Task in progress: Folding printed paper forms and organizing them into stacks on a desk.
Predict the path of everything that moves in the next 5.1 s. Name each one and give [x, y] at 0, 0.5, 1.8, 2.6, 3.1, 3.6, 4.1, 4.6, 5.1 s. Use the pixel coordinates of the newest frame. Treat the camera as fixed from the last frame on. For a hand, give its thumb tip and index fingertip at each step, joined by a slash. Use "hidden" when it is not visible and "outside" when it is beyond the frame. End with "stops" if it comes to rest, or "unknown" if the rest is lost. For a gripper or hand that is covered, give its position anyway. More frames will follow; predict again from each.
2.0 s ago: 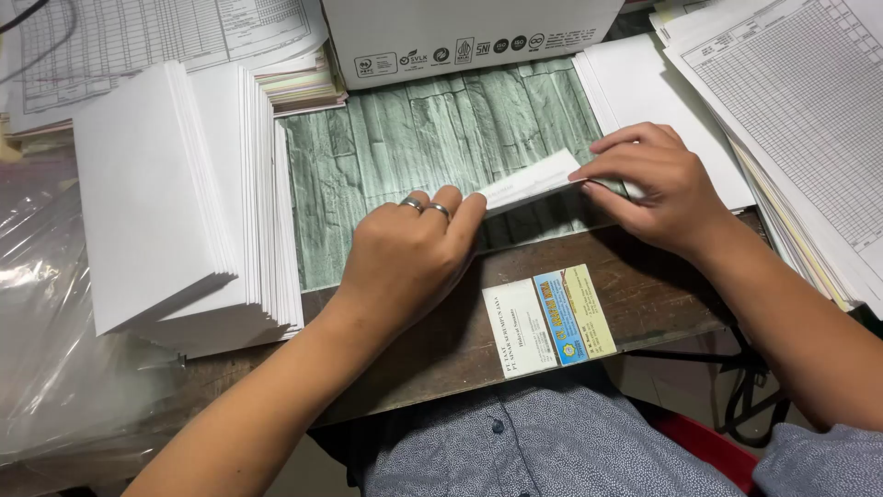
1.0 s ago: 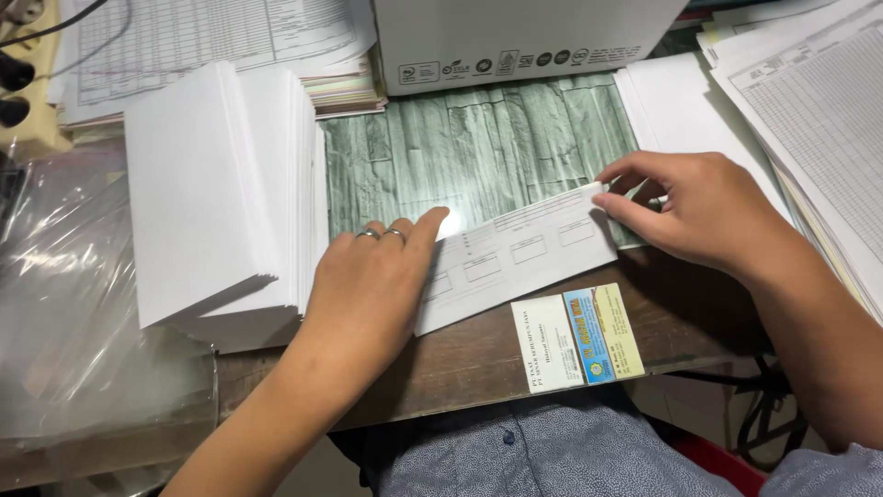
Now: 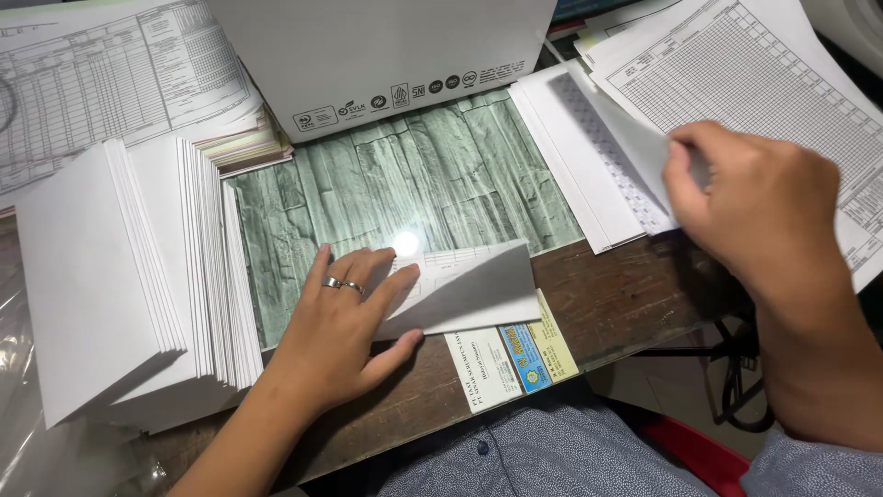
folded printed form: [435, 293] [423, 318] [430, 388] [441, 364] [446, 366] [430, 331] [471, 165] [475, 163] [463, 252]
white envelope: [628, 138] [411, 197] [397, 229] [397, 229] [397, 229] [397, 229] [397, 229] [402, 243] [391, 246]
left hand: [418, 335]/[410, 274] [415, 349]/[418, 288] [432, 408]/[404, 354] [441, 387]/[403, 340] [444, 383]/[404, 334] [402, 314]/[383, 325] [377, 285]/[327, 212] [385, 285]/[383, 286] [425, 335]/[430, 332]
right hand: [684, 144]/[679, 145] [498, 141]/[485, 147] [440, 337]/[436, 288] [479, 360]/[506, 315] [488, 362]/[491, 330] [458, 294]/[463, 281] [496, 132]/[498, 154] [503, 121]/[484, 122] [471, 225]/[447, 216]

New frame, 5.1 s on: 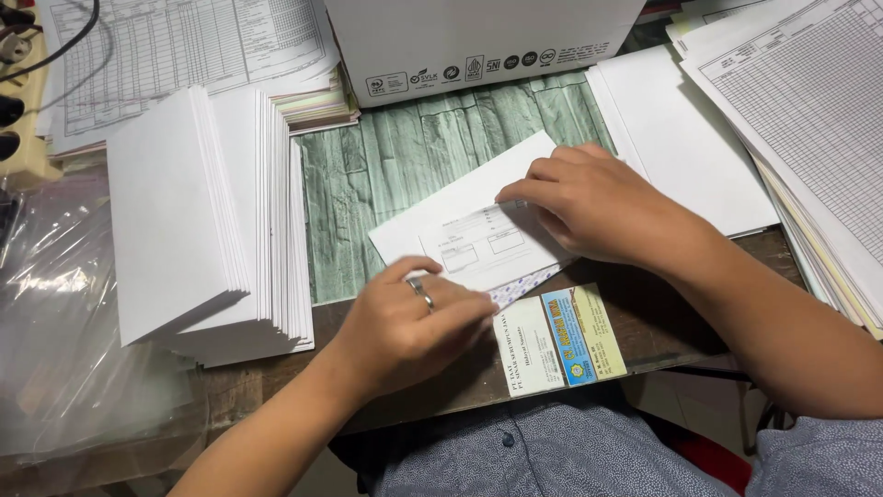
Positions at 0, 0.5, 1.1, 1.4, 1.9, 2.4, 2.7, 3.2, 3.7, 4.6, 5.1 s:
folded printed form: [524, 237] [550, 275] [557, 228] [555, 218] [533, 238] [539, 242] [539, 243] [540, 242] [542, 243] [520, 259] [509, 227]
white envelope: [462, 221] [494, 227] [469, 229] [462, 235] [463, 293] [469, 294] [468, 296] [468, 295] [468, 294] [441, 288] [433, 249]
left hand: [486, 315]/[490, 312] [466, 302]/[457, 239] [479, 298]/[441, 273] [470, 315]/[478, 276] [520, 382]/[504, 301] [519, 385]/[489, 299] [520, 383]/[497, 289] [525, 381]/[491, 300] [518, 354]/[501, 296] [511, 292]/[486, 292] [525, 331]/[496, 308]
right hand: [537, 211]/[514, 199] [518, 219]/[529, 221] [533, 250]/[517, 243] [517, 241]/[489, 193] [497, 266]/[469, 215] [505, 249]/[475, 216] [506, 250]/[475, 215] [507, 251]/[477, 211] [512, 251]/[483, 212] [496, 268]/[462, 222] [480, 245]/[459, 182]

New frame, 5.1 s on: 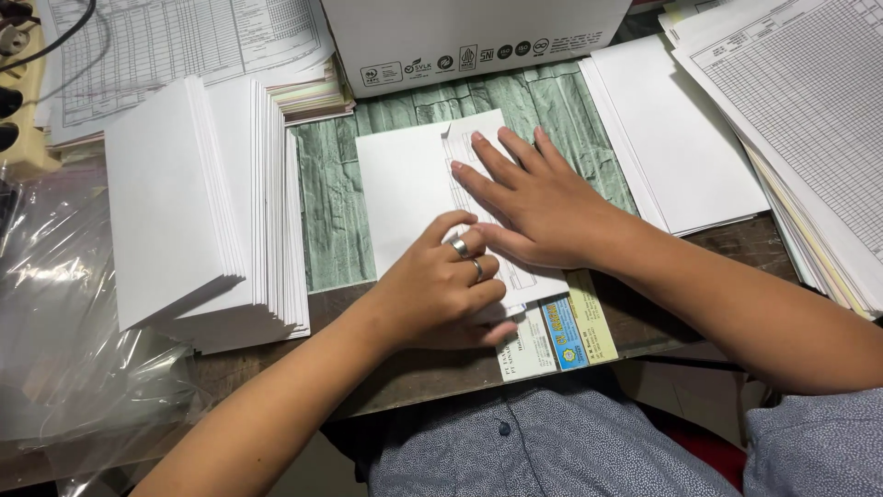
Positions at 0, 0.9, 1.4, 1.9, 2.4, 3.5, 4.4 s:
folded printed form: [504, 214] [470, 184] [459, 209] [454, 212] [450, 218] hidden hidden
white envelope: [428, 235] [410, 195] [413, 221] [413, 224] [409, 226] [405, 233] [406, 224]
left hand: [518, 315]/[490, 293] [497, 270]/[451, 255] [472, 237]/[394, 125] [462, 234]/[407, 144] [442, 221]/[409, 172] [426, 221]/[417, 206] [419, 205]/[409, 211]
right hand: [475, 233]/[454, 171] [497, 220]/[466, 204] [482, 257]/[451, 217] [477, 247]/[453, 196] [479, 251]/[456, 209] [460, 275]/[425, 224] [460, 303]/[439, 277]

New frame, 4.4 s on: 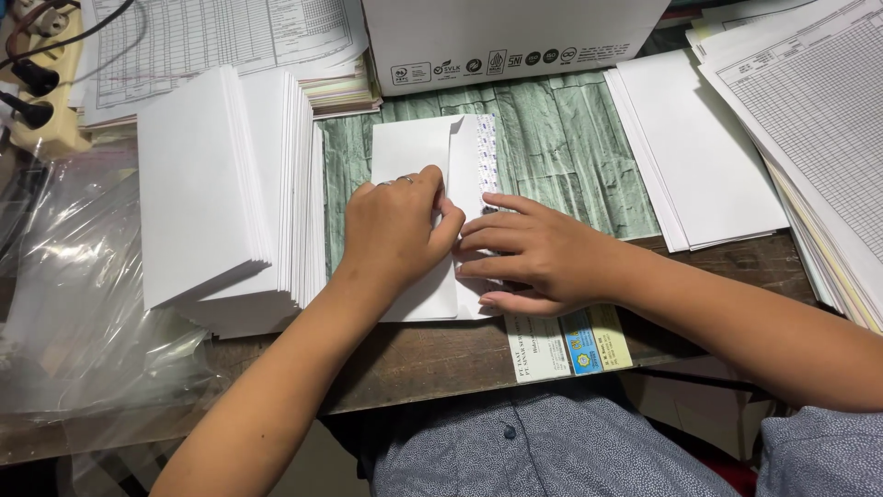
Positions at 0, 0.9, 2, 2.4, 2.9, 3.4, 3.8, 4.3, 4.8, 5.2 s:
white envelope: [430, 221] [450, 203] [447, 202] [452, 197] [447, 233] [458, 335] [380, 288] [180, 177] [191, 186] [178, 160]
tall stack of white envelopes: [229, 202] [229, 202] [229, 202] [229, 202] [229, 202] [229, 202] [229, 202] [229, 202] [229, 202] [207, 205]
left hand: [444, 203]/[433, 209] [455, 208]/[449, 199] [436, 234]/[446, 200] [478, 252]/[476, 206] [490, 285]/[477, 252] [457, 386]/[470, 379] [285, 334]/[293, 304] [115, 185]/[114, 177] [143, 143]/[106, 122] [132, 132]/[146, 113]
right hand: [481, 302]/[461, 275] [562, 191]/[518, 151] [534, 188]/[520, 156] [529, 197]/[531, 182] [529, 238]/[538, 209] [564, 416]/[541, 334] [462, 230]/[455, 174] [204, 99]/[202, 40] [226, 129]/[182, 75] [242, 155]/[184, 81]

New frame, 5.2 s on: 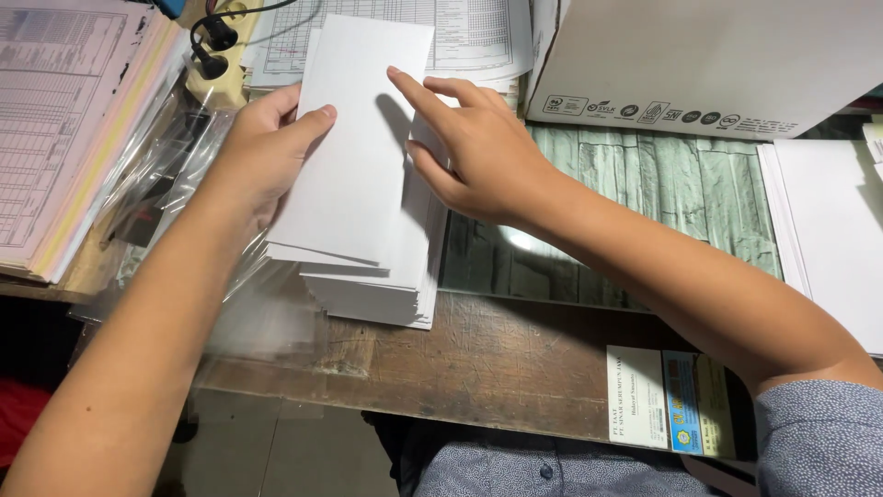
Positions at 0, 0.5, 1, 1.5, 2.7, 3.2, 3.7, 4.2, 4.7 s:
white envelope: [356, 141] [386, 164] stops
tall stack of white envelopes: [362, 186] [381, 190] [384, 192] [391, 198] [385, 192] stops
left hand: [332, 108]/[338, 90] [332, 63]/[328, 50] [334, 81]/[328, 54] [359, 240]/[356, 186] [529, 393]/[523, 348] [529, 395]/[530, 329] [528, 393]/[534, 336] [575, 390]/[566, 300] [574, 380]/[563, 291]
right hand: [415, 150]/[392, 72] [470, 90]/[506, 40] [483, 55]/[487, 23] [453, 30]/[412, 55] unknown

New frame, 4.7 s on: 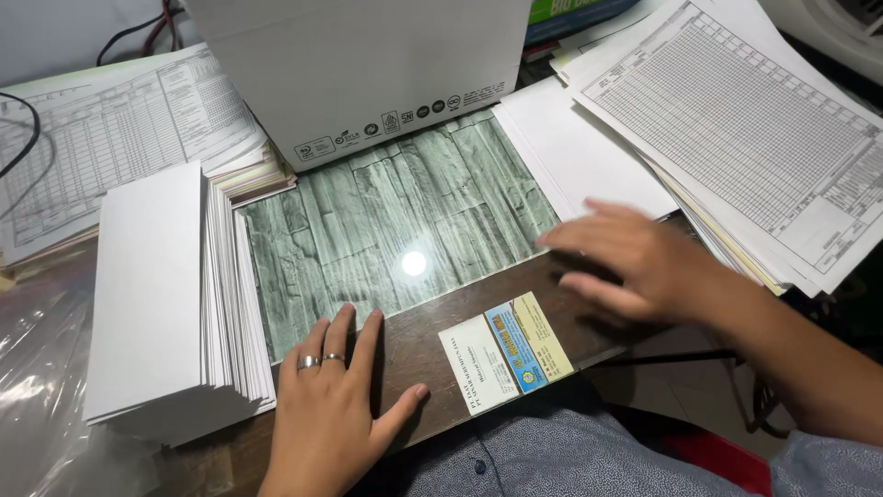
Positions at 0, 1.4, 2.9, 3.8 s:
printed grid form sheet: [731, 138] [749, 120] [365, 317] [389, 169]
left hand: [420, 384]/[373, 313] [483, 365]/[478, 292] [392, 325]/[390, 232] [336, 258]/[234, 227]
right hand: [567, 281]/[541, 243] [719, 163]/[740, 167] [469, 347]/[446, 345] [467, 143]/[452, 167]

